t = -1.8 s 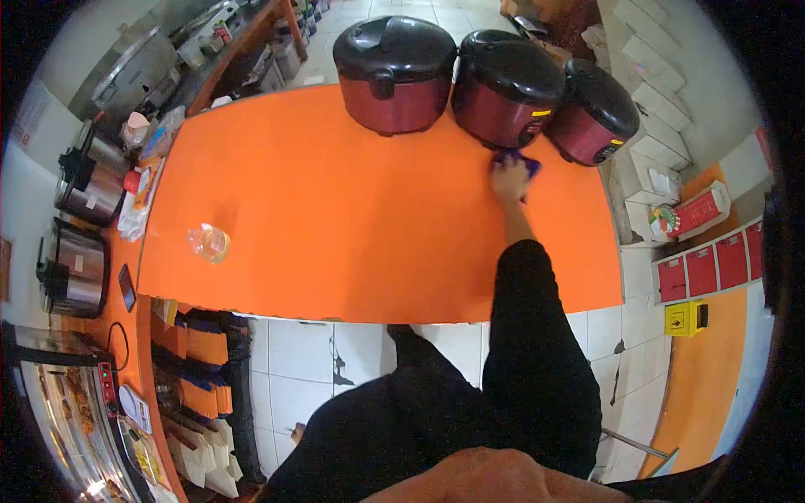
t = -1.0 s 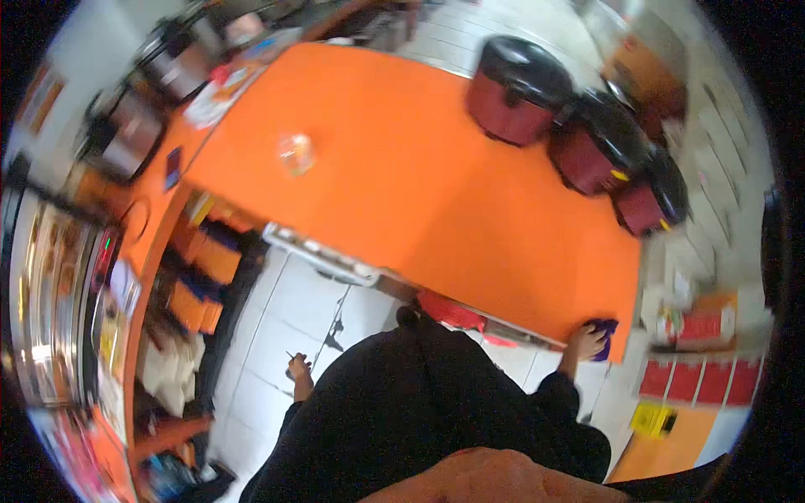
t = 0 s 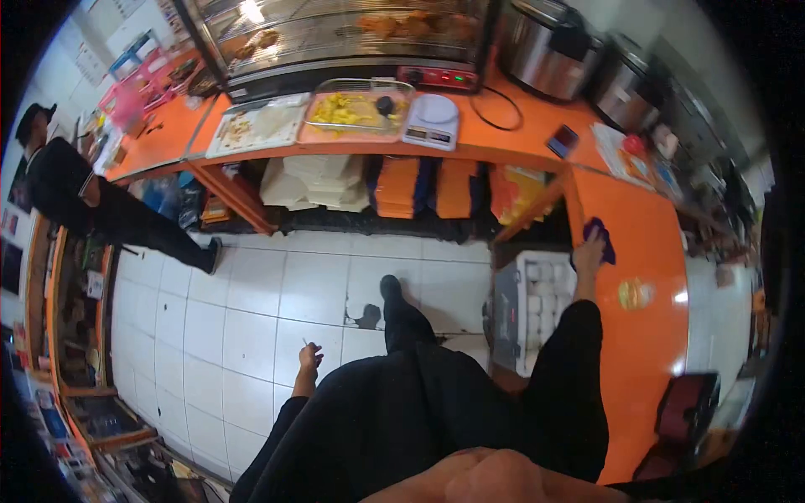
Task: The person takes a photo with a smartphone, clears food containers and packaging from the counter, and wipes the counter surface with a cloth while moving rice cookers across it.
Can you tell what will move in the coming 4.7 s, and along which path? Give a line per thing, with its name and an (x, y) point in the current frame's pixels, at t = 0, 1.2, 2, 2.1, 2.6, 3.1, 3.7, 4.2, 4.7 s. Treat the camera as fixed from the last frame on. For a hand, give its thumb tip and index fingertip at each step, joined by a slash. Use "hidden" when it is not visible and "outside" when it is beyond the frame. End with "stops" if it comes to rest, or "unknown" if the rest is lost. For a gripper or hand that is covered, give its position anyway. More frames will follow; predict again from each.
purple cloth: (599, 241) (567, 182) (604, 215) (602, 220) (600, 213) (608, 329) (611, 374) (614, 361) (627, 292)
clear plastic cup: (635, 294) (635, 294) (635, 294) (635, 294) (635, 294) (635, 294) (651, 290) (647, 285) (664, 253)
left hand: (313, 342)/(318, 345) (226, 149)/(216, 147) (340, 79)/(336, 71) (375, 86)/(371, 77) (521, 132)/(521, 129) (635, 270)/(655, 255) (648, 285)/(666, 283) (648, 277)/(663, 280) (658, 258)/(673, 251)
right hand: (582, 244)/(597, 227) (569, 187)/(577, 176) (628, 215)/(635, 218) (637, 213)/(649, 226) (596, 179)/(603, 178) (609, 336)/(618, 328) (615, 376)/(622, 388) (616, 369)/(628, 362) (622, 282)/(631, 289)

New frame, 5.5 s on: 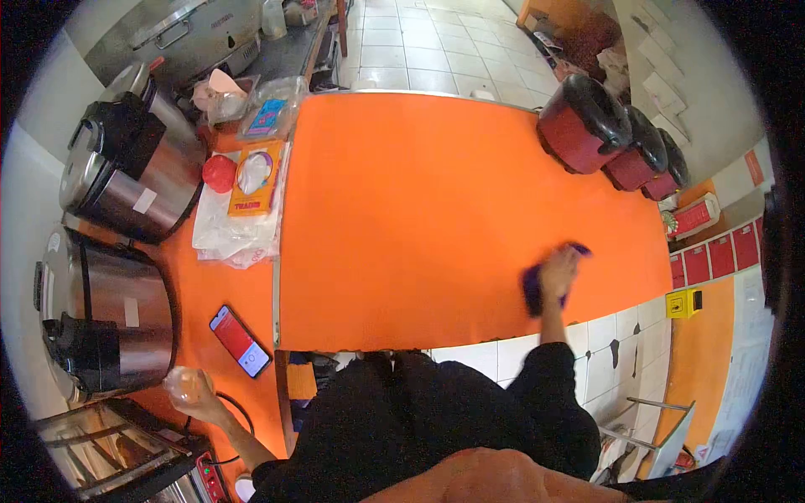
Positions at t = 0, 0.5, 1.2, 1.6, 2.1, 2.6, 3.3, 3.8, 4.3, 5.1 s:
purple cloth: (546, 280) (452, 299) (340, 328) (547, 276) (481, 286) (614, 225) (653, 260) (568, 289) (661, 281) (664, 233)
smartphone: (239, 341) (239, 341) (239, 338) (239, 338) (234, 343) (298, 389) (366, 396) (504, 341) (503, 466) (616, 320)
left hand: (192, 375)/(173, 384) (198, 376)/(187, 381) (237, 336)/(206, 347) (255, 340)/(210, 347) (241, 336)/(205, 341) (311, 350)/(278, 367) (364, 375)/(345, 385) (501, 332)/(491, 321) (499, 469)/(496, 459) (619, 316)/(610, 312)
right hand: (551, 258)/(563, 250) (444, 290)/(438, 268) (332, 353)/(315, 335) (549, 253)/(555, 248) (460, 295)/(451, 272) (609, 213)/(616, 210) (651, 247)/(656, 241) (562, 306)/(556, 293) (656, 266)/(661, 260) (666, 223)/(664, 218)

